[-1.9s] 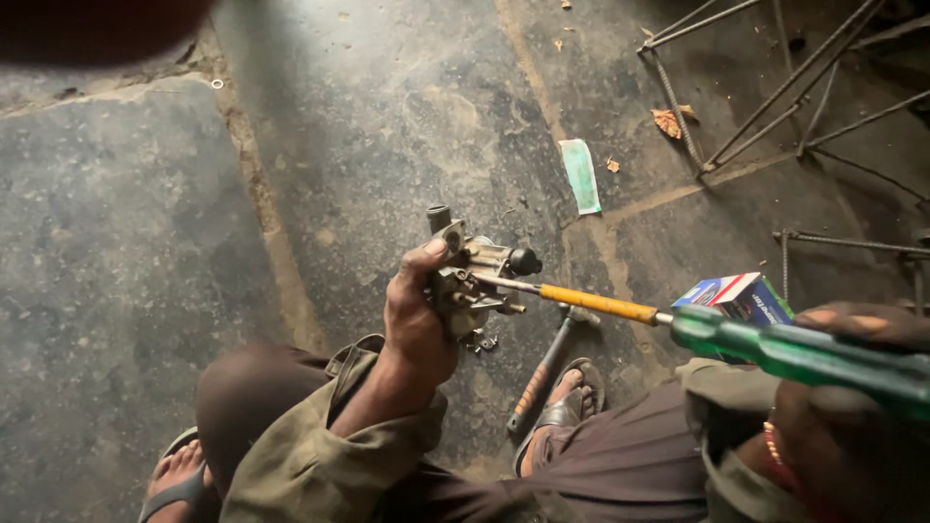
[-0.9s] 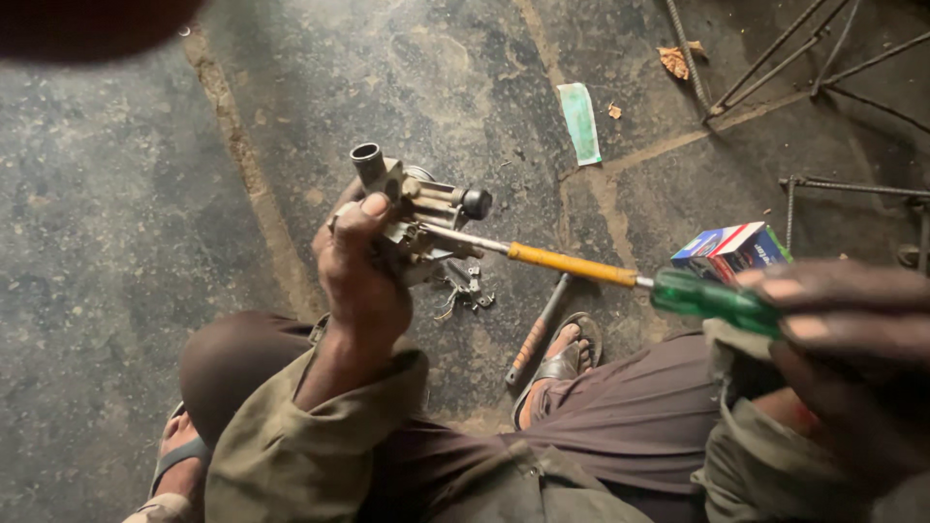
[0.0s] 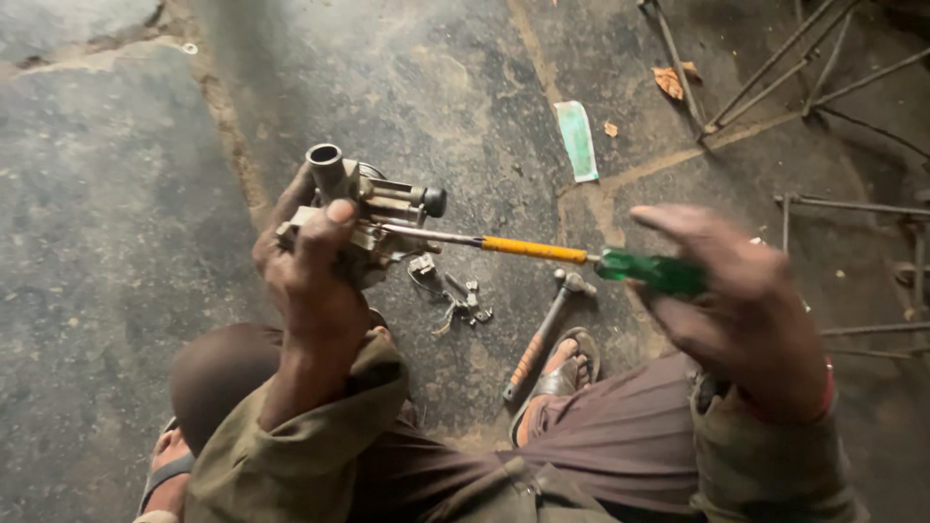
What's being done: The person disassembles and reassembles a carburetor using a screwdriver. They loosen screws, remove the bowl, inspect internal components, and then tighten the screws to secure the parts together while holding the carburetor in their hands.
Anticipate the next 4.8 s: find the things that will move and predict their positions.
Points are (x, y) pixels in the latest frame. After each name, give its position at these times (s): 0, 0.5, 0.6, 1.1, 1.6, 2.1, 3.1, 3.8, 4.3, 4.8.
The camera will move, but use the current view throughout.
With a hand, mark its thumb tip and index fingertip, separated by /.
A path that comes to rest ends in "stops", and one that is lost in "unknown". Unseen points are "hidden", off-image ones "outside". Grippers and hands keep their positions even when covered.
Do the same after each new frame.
metal carburetor: (363, 215) (337, 215) (340, 215) (358, 216) (349, 227) (355, 219) (399, 213) (396, 236) (441, 225) (446, 224)
green screwdriver handle: (661, 273) (580, 292) (574, 289) (564, 341) (561, 371) (565, 331) (553, 305) (545, 331) (529, 299) (541, 311)
yellow-sleeved screwdriver shaft: (501, 244) (474, 262) (472, 261) (479, 289) (461, 313) (467, 286) (488, 269) (479, 300) (497, 276) (503, 280)
left hand: (338, 207)/(347, 161) (322, 210)/(304, 146) (322, 209)/(306, 146) (344, 220)/(320, 142) (324, 250)/(307, 150) (354, 240)/(313, 148) (405, 216)/(371, 155) (395, 238)/(367, 169) (453, 230)/(426, 170) (459, 228)/(428, 171)
right hand: (629, 288)/(637, 232) (595, 291)/(571, 279) (593, 299)/(577, 281) (559, 327)/(519, 320) (553, 349)/(530, 385) (534, 343)/(546, 300) (524, 320)/(529, 281) (514, 332)/(519, 314) (514, 285)/(502, 272) (517, 289)/(522, 277)

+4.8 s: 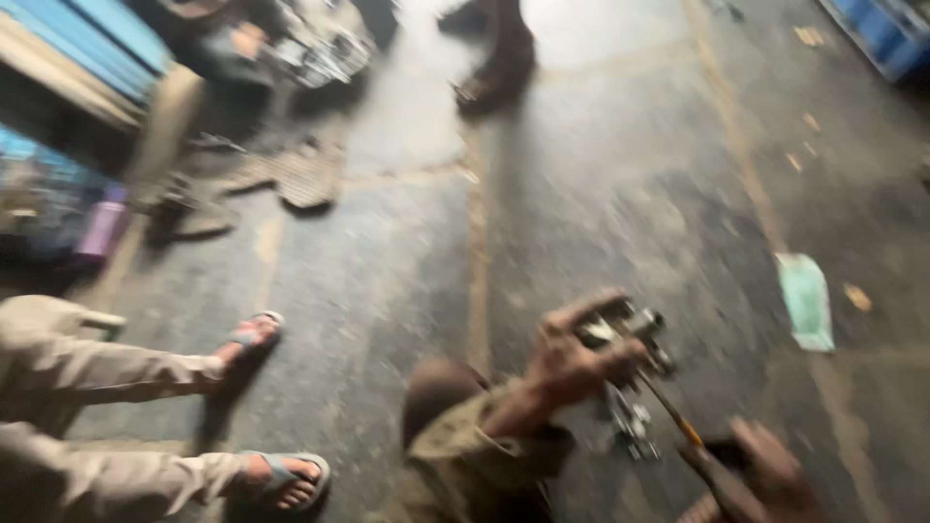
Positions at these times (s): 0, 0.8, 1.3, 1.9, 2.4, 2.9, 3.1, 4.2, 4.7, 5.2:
metal carburetor: (628, 340) (606, 359) (624, 389) (643, 406) (646, 403) (653, 416) (654, 420) (654, 406) stops
green screwdriver handle: (719, 472) outside hidden hidden hidden hidden hidden hidden hidden hidden
yellow-sleeved screwdriver shaft: (679, 420) (681, 405) (693, 442) (704, 434) (672, 451) (712, 445) (719, 416) (684, 450) (708, 419) (739, 426)
left hand: (640, 347)/(622, 291) (604, 328)/(594, 311) (621, 347)/(628, 352) (651, 384)/(647, 369) (661, 394)/(654, 373) (666, 402)/(662, 381) (667, 408)/(662, 381) (661, 399)/(653, 373) (669, 411)/(665, 387) (673, 402)/(668, 381)
right hand: (694, 435)/(703, 425) (715, 435)/(718, 406) (672, 421)/(677, 395) (667, 435)/(663, 414) (682, 450)/(674, 423) (679, 451)/(681, 440) (675, 452)/(669, 434) (689, 449)/(677, 422) (684, 449)/(680, 418) (680, 442)/(685, 420)

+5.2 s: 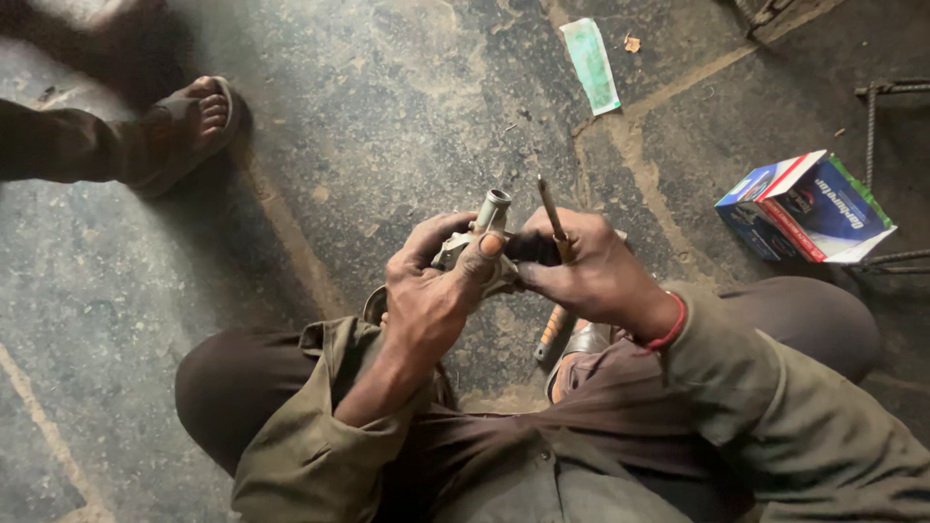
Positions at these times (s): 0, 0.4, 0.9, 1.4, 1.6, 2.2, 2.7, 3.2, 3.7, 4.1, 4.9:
yellow-sleeved screwdriver shaft: (558, 232) (529, 289) (530, 278) (559, 244) (546, 280) (537, 281) (536, 272) (539, 264) (565, 258) (565, 232) (543, 278)
left hand: (491, 245)/(485, 220) (484, 239)/(478, 217) (489, 242)/(477, 218) (492, 248)/(480, 221) (491, 248)/(479, 217) (488, 244)/(483, 220) (488, 244)/(481, 218) (483, 242)/(478, 219) (459, 237)/(476, 210) (456, 232)/(473, 209) (475, 232)/(482, 216)
right hand: (515, 272)/(513, 250) (525, 275)/(503, 250) (521, 272)/(505, 238) (510, 276)/(514, 260) (522, 279)/(512, 247) (524, 276)/(512, 251) (517, 272)/(507, 250) (514, 271)/(507, 249) (528, 267)/(517, 239) (518, 262)/(509, 239) (541, 268)/(519, 246)

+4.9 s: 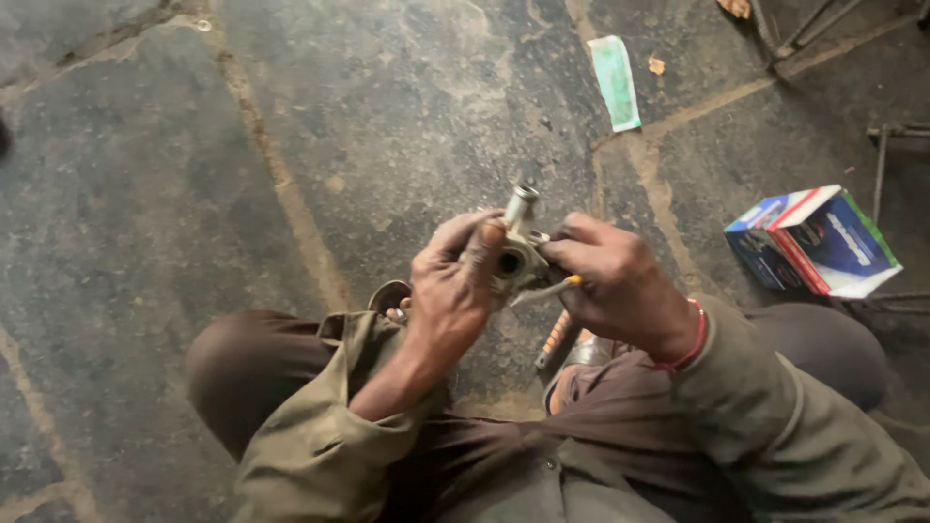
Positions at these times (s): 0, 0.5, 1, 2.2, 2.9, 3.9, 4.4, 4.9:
metal carburetor: (514, 254) (541, 240) (545, 237) (539, 226) (523, 217) (399, 177) (379, 235) (398, 227)
green screwdriver handle: hidden hidden hidden hidden hidden (537, 314) (605, 301) (593, 211)
yellow-sleeved screwdriver shaft: (559, 286) (588, 261) (599, 252) hidden (625, 207) (525, 225) (556, 229) (570, 246)
left hand: (496, 234)/(503, 220) (534, 220)/(533, 209) (537, 211)/(535, 207) (528, 200)/(530, 200) (533, 228)/(512, 188) (308, 168)/(355, 120) (268, 208)/(386, 129) (304, 218)/(396, 125)
right hand: (558, 276)/(539, 252) (574, 261)/(563, 238) (581, 257)/(571, 234) (584, 240)/(574, 213) (565, 234)/(569, 223) (480, 243)/(479, 238) (539, 265)/(537, 248) (585, 230)/(574, 184)

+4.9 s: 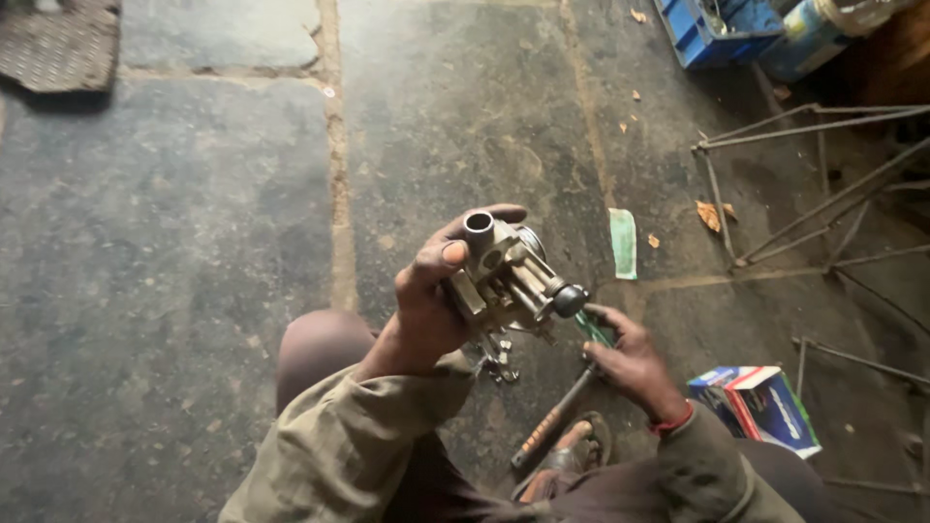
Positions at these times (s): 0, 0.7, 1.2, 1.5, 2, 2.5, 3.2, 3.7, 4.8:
metal carburetor: (506, 279) (570, 438) (574, 463) (574, 502) (548, 392) (564, 381) (477, 281) (404, 230) (401, 230)
green screwdriver handle: (596, 331) (655, 333) (650, 327) (638, 321) (620, 326) (617, 312) (586, 362) (631, 332) (605, 342)
yellow-sleeved screwdriver shaft: (578, 352) (614, 380) (613, 381) (605, 390) (571, 306) (597, 285) (543, 354) (508, 290) (506, 283)
left hand: (454, 247)/(520, 210) (556, 398)/(595, 393) (554, 405)/(612, 424) (551, 440)/(603, 462) (531, 360)/(586, 370) (498, 322)/(553, 323) (416, 261)/(469, 238) (353, 237)/(397, 199) (342, 241)/(374, 203)
right hand: (587, 345)/(585, 305) (701, 292)/(669, 299) (690, 288)/(654, 295) (684, 274)/(651, 291) (632, 293)/(613, 305) (592, 302)/(588, 299) (576, 333)/(557, 332) (666, 306)/(643, 300) (634, 319)/(618, 324)

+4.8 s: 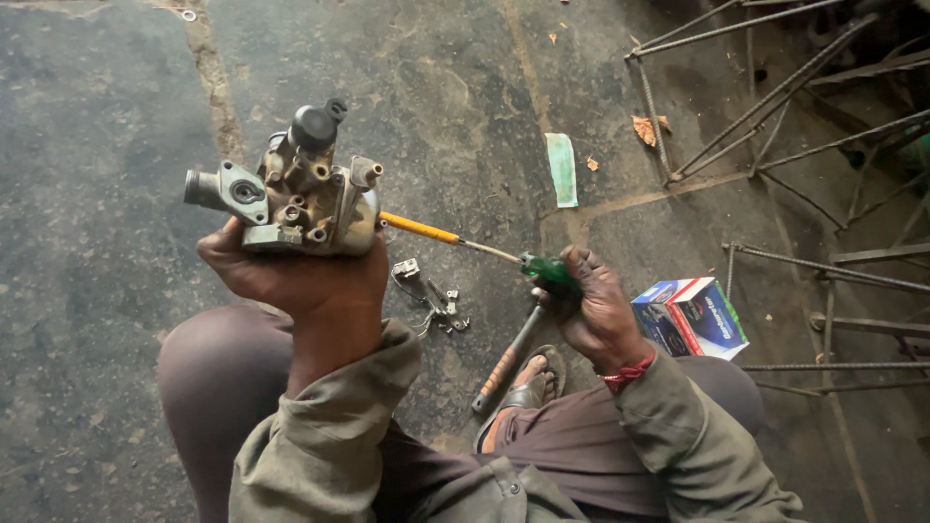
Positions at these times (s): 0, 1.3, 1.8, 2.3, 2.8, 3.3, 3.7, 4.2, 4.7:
metal carburetor: (302, 192) (322, 194) (420, 202) (462, 219) (405, 201) (397, 196) (405, 217) (411, 201) (380, 195)
green screwdriver handle: (552, 279) (538, 286) (509, 319) (508, 323) (570, 302) (559, 350) (550, 358) (578, 294) (622, 195)
yellow-sleeved screwdriver shaft: (440, 235) (445, 240) (468, 283) (487, 296) (505, 261) (526, 341) (531, 351) (512, 322) (535, 139)
left hand: (227, 215)/(258, 163) (251, 220)/(281, 158) (346, 212)/(371, 193) (377, 220)/(412, 162) (331, 204)/(370, 163) (311, 199)/(360, 159) (312, 232)/(359, 188) (329, 201)/(371, 170) (298, 180)/(352, 150)
right hand: (579, 253)/(563, 259) (555, 270)/(545, 273) (490, 337)/(495, 303) (490, 341)/(491, 319) (563, 323)/(553, 283) (553, 359)/(553, 346) (549, 378)/(552, 366) (512, 318)/(522, 300) (607, 212)/(611, 188)

